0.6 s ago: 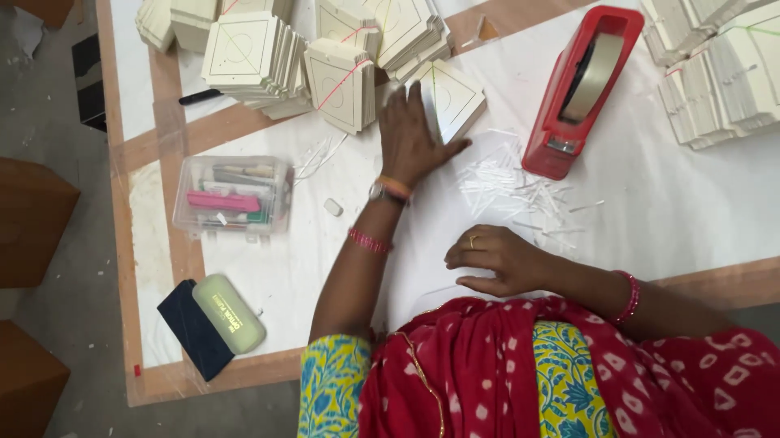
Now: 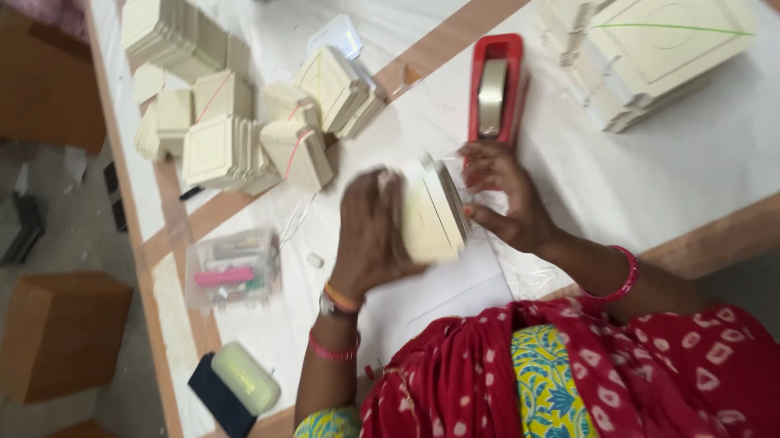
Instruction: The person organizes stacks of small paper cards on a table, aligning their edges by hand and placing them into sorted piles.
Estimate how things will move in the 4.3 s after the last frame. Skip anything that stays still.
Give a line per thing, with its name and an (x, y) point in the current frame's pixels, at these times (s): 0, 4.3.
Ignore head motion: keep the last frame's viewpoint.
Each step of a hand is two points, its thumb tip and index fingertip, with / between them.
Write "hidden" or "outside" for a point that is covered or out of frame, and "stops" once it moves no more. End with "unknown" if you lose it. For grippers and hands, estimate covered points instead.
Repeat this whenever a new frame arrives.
left hand: (429, 263)/(395, 174) (348, 180)/(268, 163)
right hand: (462, 214)/(465, 153) (627, 180)/(619, 162)

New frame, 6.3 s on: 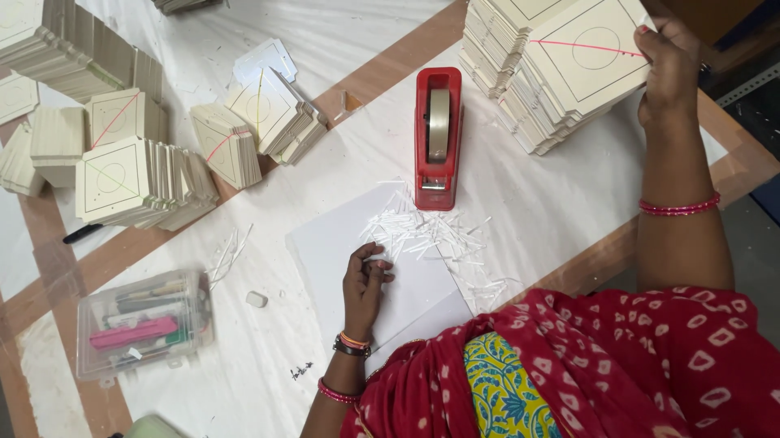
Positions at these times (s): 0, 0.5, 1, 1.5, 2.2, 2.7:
cream card bundle with pink band: (591, 55) (598, 56) (580, 32) (562, 61) stops
left hand: (379, 263)/(375, 246) (381, 261)/(380, 247) (385, 262)/(384, 248) (388, 267)/(386, 254) (390, 271)/(391, 261) (389, 270)/(391, 259)
right hand: (643, 31)/(638, 24) (544, 119)/(632, 43) (542, 101)/(598, 21) outside outside outside

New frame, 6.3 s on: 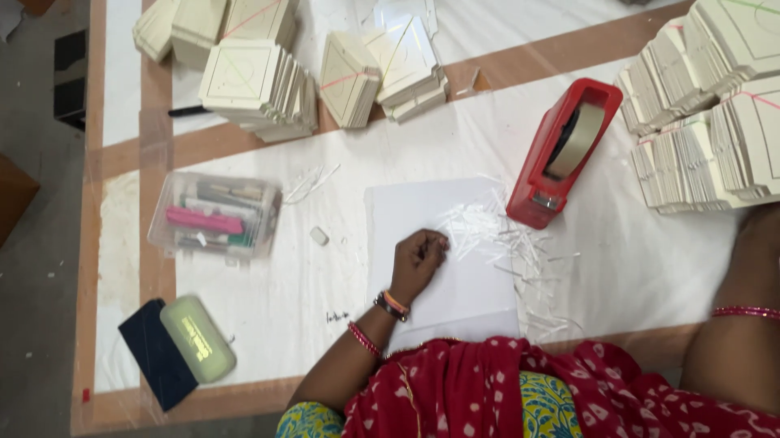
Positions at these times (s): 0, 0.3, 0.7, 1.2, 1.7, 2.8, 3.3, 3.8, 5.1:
cream card bundle with pink band: (349, 80) (349, 80) (349, 80) (349, 80) (349, 80) (460, 130) (693, 313) (718, 285) (717, 240)
left hand: (441, 242)/(447, 244) (441, 242)/(443, 241) (444, 244)/(443, 243) (442, 241)/(440, 239) (380, 158)/(358, 143) (447, 181)/(422, 166) (676, 351)/(700, 300) (673, 295)/(660, 267) (653, 289)/(660, 240)

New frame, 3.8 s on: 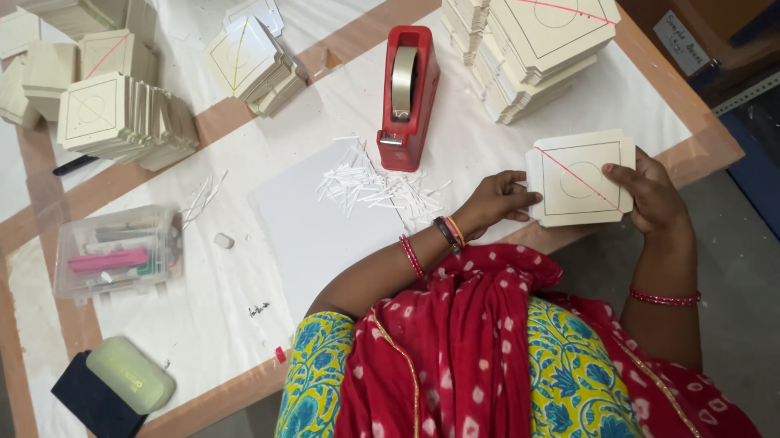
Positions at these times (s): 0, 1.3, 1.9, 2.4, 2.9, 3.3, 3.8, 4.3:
cream card bundle with pink band: (581, 179) (568, 140) (560, 136) (566, 135) (555, 138) (552, 153) stops
cream card bundle with yellow band: (244, 56) (244, 56) (244, 56) (244, 56) (244, 56) (244, 56) (245, 60) (258, 64)
left hand: (537, 196)/(532, 179) (522, 197)/(518, 153) (511, 185)/(509, 151) (510, 181)/(496, 135) (510, 184)/(500, 134) (484, 160)/(491, 152) (263, 61)/(198, 60) (264, 48)/(208, 54)
right hand: (612, 166)/(605, 146) (535, 173)/(589, 123) (530, 171)/(568, 119) (533, 174)/(566, 121) (526, 172)/(565, 124) (580, 151)/(592, 136) (578, 168)/(585, 162) (596, 163)/(609, 153)

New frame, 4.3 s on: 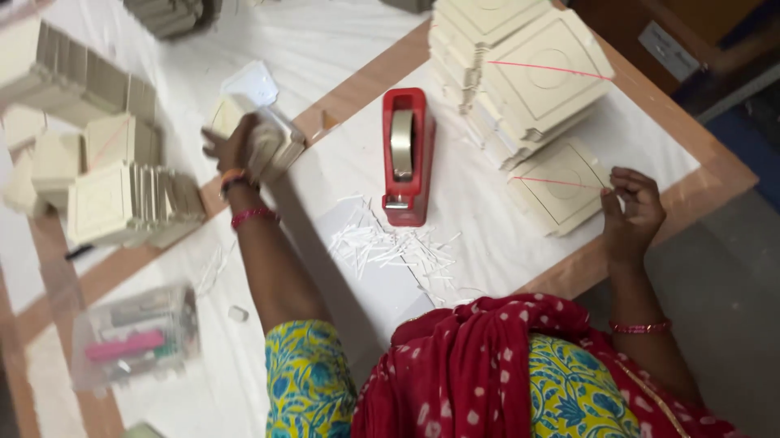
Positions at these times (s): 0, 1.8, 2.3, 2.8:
cream card bundle with yellow band: (247, 131) (570, 182) stops
cream card bundle with green band: (283, 144) (283, 144) (267, 127) (497, 166)
left hand: (251, 117)/(198, 129) (285, 162)/(224, 158) (296, 130)/(232, 134) (497, 243)/(454, 148)

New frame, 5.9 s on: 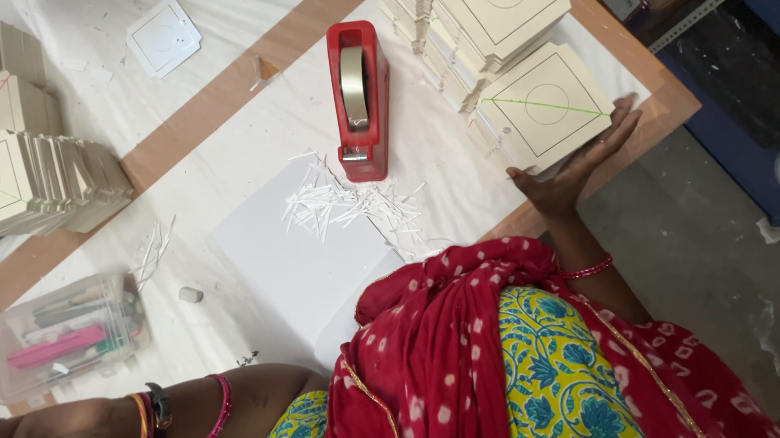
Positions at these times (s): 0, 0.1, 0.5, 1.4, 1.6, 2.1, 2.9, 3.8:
right hand: (511, 174)/(633, 120) (513, 167)/(630, 112) (518, 171)/(628, 103) (515, 177)/(630, 104) (517, 169)/(618, 102) (519, 173)/(629, 110) (589, 164)/(586, 118) (586, 145)/(584, 99)

